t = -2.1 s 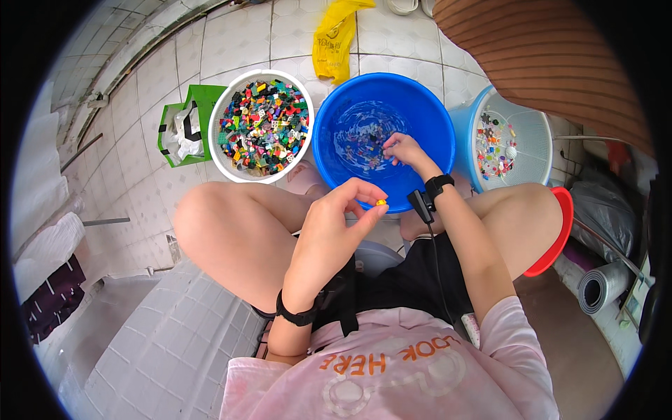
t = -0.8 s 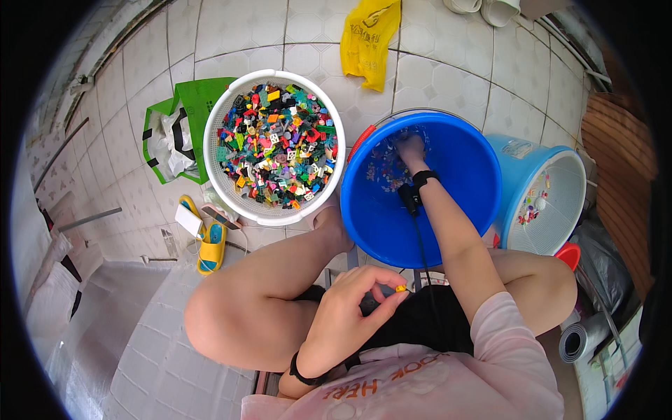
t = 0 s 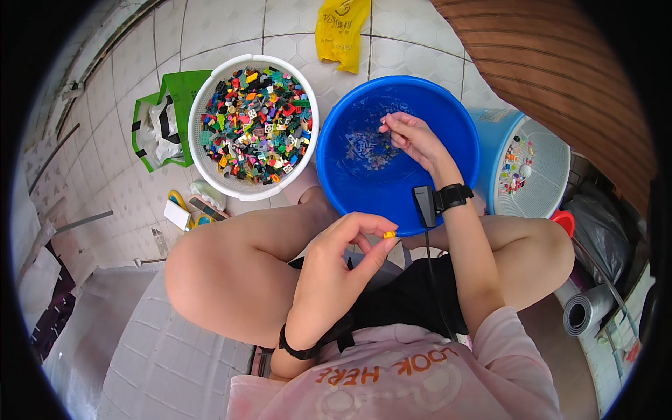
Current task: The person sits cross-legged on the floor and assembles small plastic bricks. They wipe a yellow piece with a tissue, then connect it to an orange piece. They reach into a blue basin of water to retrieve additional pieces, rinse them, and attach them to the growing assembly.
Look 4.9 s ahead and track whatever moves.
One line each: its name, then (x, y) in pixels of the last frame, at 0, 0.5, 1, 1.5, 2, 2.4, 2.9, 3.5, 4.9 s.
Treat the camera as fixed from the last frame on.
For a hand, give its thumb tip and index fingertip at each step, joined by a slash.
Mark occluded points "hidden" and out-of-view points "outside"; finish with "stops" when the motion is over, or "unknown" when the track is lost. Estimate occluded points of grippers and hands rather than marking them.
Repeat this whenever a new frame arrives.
small yellow round brick piece: (390, 234) (411, 200) (450, 261) (443, 265) (440, 272) (442, 261) (429, 262) (432, 276) (441, 288)
tiny clear plastic peg: (383, 123) (414, 168) (470, 280) (454, 276) (458, 274) (461, 272) (465, 270) (445, 293) (452, 300)
left hand: (390, 243)/(388, 231) (409, 201)/(405, 186) (444, 263)/(448, 249) (438, 267)/(439, 255) (437, 270)/(433, 261) (436, 264)/(429, 256) (424, 266)/(425, 245) (424, 282)/(428, 262) (440, 291)/(433, 279)
right hand: (388, 116)/(381, 120) (417, 164)/(418, 156) (480, 284)/(477, 269) (465, 278)/(464, 271) (458, 280)/(466, 274) (464, 282)/(473, 276) (479, 274)/(476, 264) (460, 300)/(462, 292) (458, 306)/(466, 303)

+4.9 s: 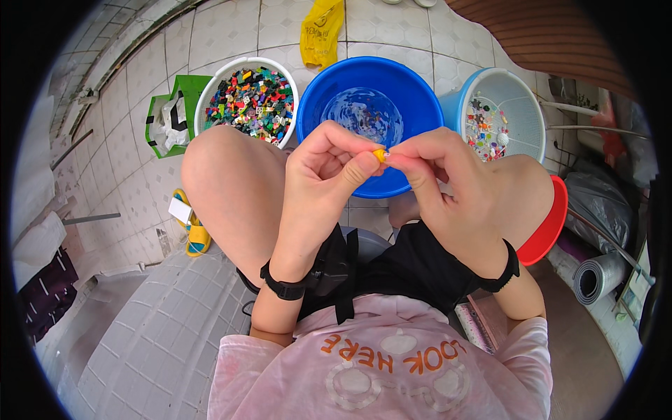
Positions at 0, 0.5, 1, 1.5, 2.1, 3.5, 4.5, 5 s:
small yellow round brick piece: (379, 155) (372, 155) (368, 152) (367, 154) (372, 157) (364, 140) (352, 136) (350, 173)
tiny clear plastic peg: (386, 154) (378, 154) (390, 147) (381, 152) hidden (390, 127) (376, 118) (368, 121)
left hand: (377, 155)/(370, 149) (370, 154)/(364, 141) (367, 151)/(362, 137) (362, 151)/(364, 141) (369, 156)/(365, 146) (367, 145)/(361, 128) (349, 138)/(353, 130) (352, 179)/(346, 171)
right hand: (396, 162)/(402, 156) (389, 150)/(397, 145) (404, 140)/(412, 135) (399, 150)/(398, 141) (393, 160)/(395, 150) (398, 127)/(400, 129) (379, 110)/(383, 117) (373, 117)/(377, 118)

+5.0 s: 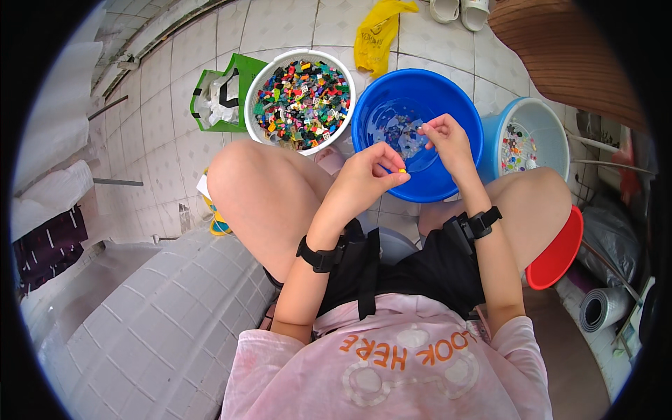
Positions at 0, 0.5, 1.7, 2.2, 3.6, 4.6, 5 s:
small yellow round brick piece: (403, 171) (408, 165) (397, 157) (374, 166) (346, 165) (363, 214) (429, 260)
tiny clear plastic peg: (419, 128) (423, 132) (418, 116) (351, 117) hidden hidden hidden
translucent teal spiky piece: hidden hidden hidden hidden hidden (381, 214) (449, 272)
left hand: (404, 177)/(399, 169) (405, 169)/(406, 160) (399, 164)/(396, 157) (376, 173)/(374, 169) (347, 169)/(346, 165) (355, 213)/(351, 197) (422, 261)/(424, 250)
right hand: (424, 125)/(427, 127) (422, 131)/(426, 123) (420, 112)/(419, 114) (356, 118)/(357, 112) (328, 117)/(334, 108) (387, 232)/(385, 194) (455, 279)/(463, 274)

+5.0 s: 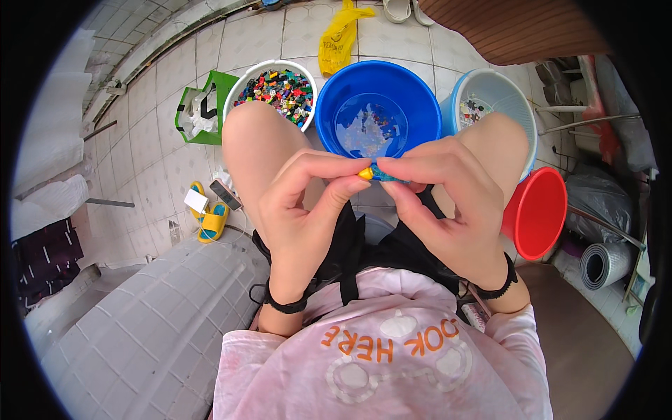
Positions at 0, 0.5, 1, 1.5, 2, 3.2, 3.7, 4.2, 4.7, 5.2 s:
small yellow round brick piece: (365, 174) (396, 195) (389, 195) (387, 186) (395, 195) (411, 198) (406, 213) stops
translucent teal spiky piece: (381, 173) (415, 198) (409, 209) (420, 187) (416, 196) (428, 195) (424, 207) (426, 208) (438, 209) (421, 214)
left hand: (359, 177)/(357, 164) (392, 195)/(391, 187) (387, 194)/(390, 185) (379, 185)/(385, 173) (391, 194)/(391, 183) (406, 202)/(403, 186) (402, 211)/(401, 202) (397, 214)/(395, 202) stops
right hand: (395, 188)/(389, 165) (431, 204)/(431, 192) (423, 204)/(418, 193) (431, 203)/(428, 178) (432, 208)/(427, 187) (439, 211)/(450, 195) (433, 217)/(443, 201) (434, 223)/(450, 203) (447, 229)/(467, 209) (440, 229)/(448, 218)

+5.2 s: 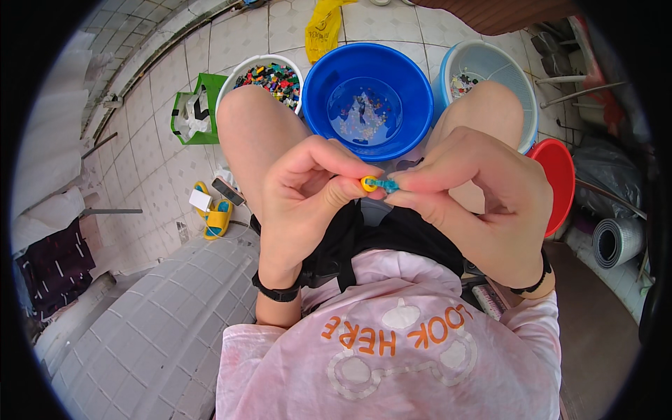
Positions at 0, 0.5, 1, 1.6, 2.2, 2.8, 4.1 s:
small yellow round brick piece: (369, 184) (368, 188) (380, 206) (367, 186) (378, 187) (329, 174) (314, 157)
translucent teal spiky piece: (385, 185) (376, 194) (379, 198) (380, 190) (386, 189) (355, 112) hidden
left hand: (363, 186)/(359, 172) (363, 190)/(361, 179) (370, 190)/(373, 182) (358, 186)/(362, 173) (370, 185)/(374, 176) (322, 173)/(326, 163) (313, 158)/(312, 154)
right hand: (410, 200)/(414, 186) (408, 190)/(412, 190) (392, 192)/(396, 177) (412, 192)/(409, 180) (400, 188)/(409, 174) (366, 108)/(365, 107) (384, 100)/(383, 102)

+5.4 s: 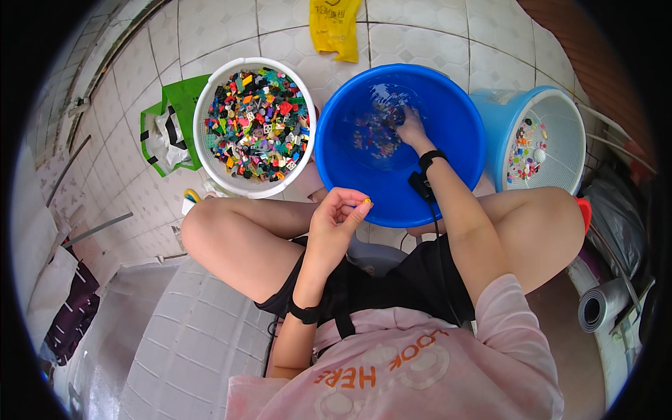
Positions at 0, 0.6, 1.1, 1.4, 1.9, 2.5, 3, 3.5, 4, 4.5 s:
small yellow round brick piece: (368, 201) (368, 195) (373, 202) (378, 208) (387, 229) (388, 239) (380, 223) (372, 214) (378, 230) hidden
left hand: (368, 205)/(365, 199) (369, 199)/(366, 193) (374, 206)/(371, 200) (376, 211)/(374, 207) (384, 234)/(383, 227) (385, 244)/(384, 237) (379, 227)/(377, 222) (372, 219)/(371, 214) (376, 235)/(375, 230) unknown
right hand: (398, 126)/(405, 105) (394, 116)/(394, 105) (396, 147)/(398, 139) (411, 140)/(415, 135) (418, 136)/(416, 128) (424, 121)/(422, 117) (414, 106)/(407, 112) (387, 120)/(374, 128) (409, 112)/(410, 115) (420, 118)/(415, 115)

